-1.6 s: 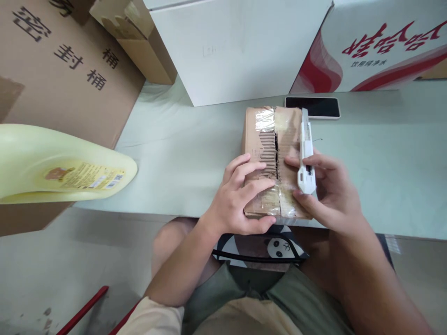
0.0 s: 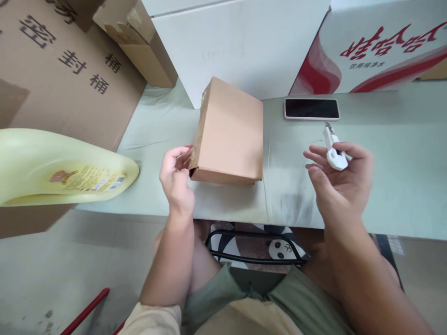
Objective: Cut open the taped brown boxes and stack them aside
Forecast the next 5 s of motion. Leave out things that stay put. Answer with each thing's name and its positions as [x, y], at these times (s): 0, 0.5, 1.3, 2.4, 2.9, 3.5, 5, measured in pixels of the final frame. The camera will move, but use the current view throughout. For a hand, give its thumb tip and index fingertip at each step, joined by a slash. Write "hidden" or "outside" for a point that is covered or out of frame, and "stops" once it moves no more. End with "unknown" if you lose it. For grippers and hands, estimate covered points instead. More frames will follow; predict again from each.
small brown box with torn, taped flaps: [228, 133] [226, 139] [236, 137] [259, 156] [259, 157] [259, 156] [241, 140]
white utility knife: [334, 149] [278, 160] [284, 159] [298, 163] [298, 163] [298, 162] [294, 168]
left hand: [184, 166]/[188, 153] [200, 151]/[195, 145] [200, 151]/[213, 152] [247, 187]/[251, 164] [248, 189]/[253, 165] [265, 216]/[254, 160] [208, 157]/[207, 155]
right hand: [308, 167]/[329, 151] [263, 184]/[270, 164] [266, 184]/[281, 159] [282, 189]/[293, 170] [282, 188]/[293, 170] [283, 187]/[292, 170] [281, 181]/[273, 170]

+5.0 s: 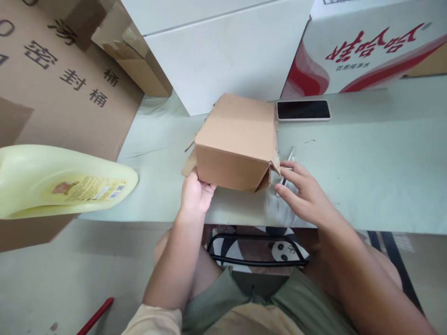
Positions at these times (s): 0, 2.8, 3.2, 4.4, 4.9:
small brown box with torn, taped flaps: [235, 144] [242, 171] [249, 192] [256, 207] [260, 193]
right hand: [275, 184]/[268, 173] [350, 155]/[329, 171] [300, 166]/[300, 160] [292, 170]/[302, 156] [312, 154]/[317, 149]

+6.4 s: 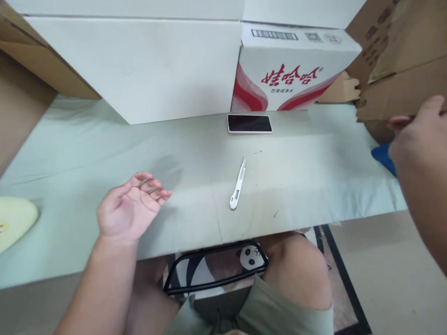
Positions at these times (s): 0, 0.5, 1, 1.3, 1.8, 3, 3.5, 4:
brown box with three tape patches: [45, 61] [45, 61] [45, 61] [45, 61] [45, 61] [192, 193] [190, 205] [193, 203]

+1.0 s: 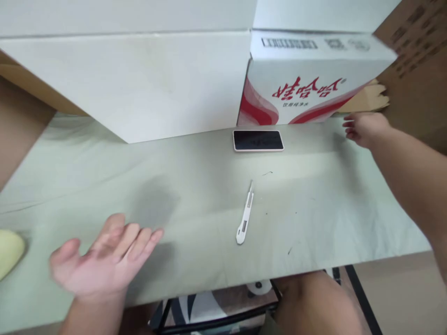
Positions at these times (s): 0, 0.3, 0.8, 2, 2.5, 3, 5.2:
brown box with three tape patches: [38, 90] [38, 90] [38, 90] [193, 232] [191, 243] [195, 239] [208, 220]
left hand: [60, 245]/[97, 247] outside/[34, 247] outside outside/[39, 232] [50, 275]/[75, 239] [82, 267]/[103, 237] [166, 231]/[173, 228]
right hand: [347, 108]/[343, 114] [304, 124]/[306, 134] [5, 125]/outside [240, 282]/[245, 302] [226, 289]/[218, 262] [230, 319]/[212, 273] [221, 317]/[208, 277]

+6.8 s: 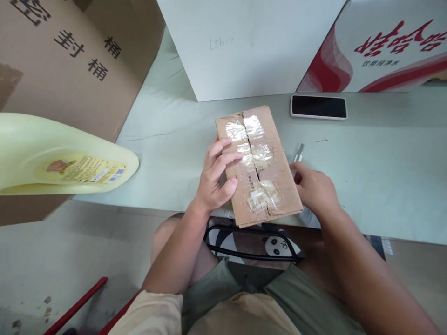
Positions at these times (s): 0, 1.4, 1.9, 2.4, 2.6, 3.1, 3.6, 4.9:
white utility knife: [297, 164] [372, 228] [358, 222] [358, 223] [366, 226] [362, 228] [371, 230] [351, 230]
brown box with three tape patches: [258, 167] [259, 155] stops
left hand: [237, 181]/[243, 158] [273, 216]/[271, 194] [271, 215]/[266, 192] stops
right hand: [287, 179]/[287, 175] [331, 208]/[332, 206] [311, 204]/[315, 206] [313, 205]/[318, 209] [317, 207]/[320, 212] [316, 208]/[320, 214] [319, 210]/[322, 216] [307, 209]/[309, 217]

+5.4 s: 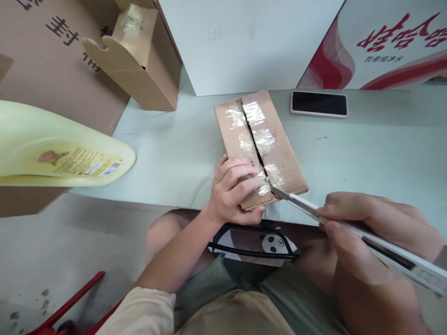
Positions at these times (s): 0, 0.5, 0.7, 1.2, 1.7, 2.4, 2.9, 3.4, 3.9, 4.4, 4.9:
white utility knife: [332, 209] [321, 194] [317, 189] [312, 181] [297, 185] [310, 184] [291, 182] [290, 182] [289, 190] [308, 181] [322, 183]
left hand: [264, 210]/[261, 187] [262, 209]/[265, 180] [261, 205]/[258, 176] [262, 203]/[261, 178] [263, 201]/[264, 178] [263, 203]/[263, 178] [263, 202]/[263, 179] [262, 202]/[264, 179] [263, 203]/[263, 179] [261, 204]/[264, 179] [258, 226]/[268, 198]

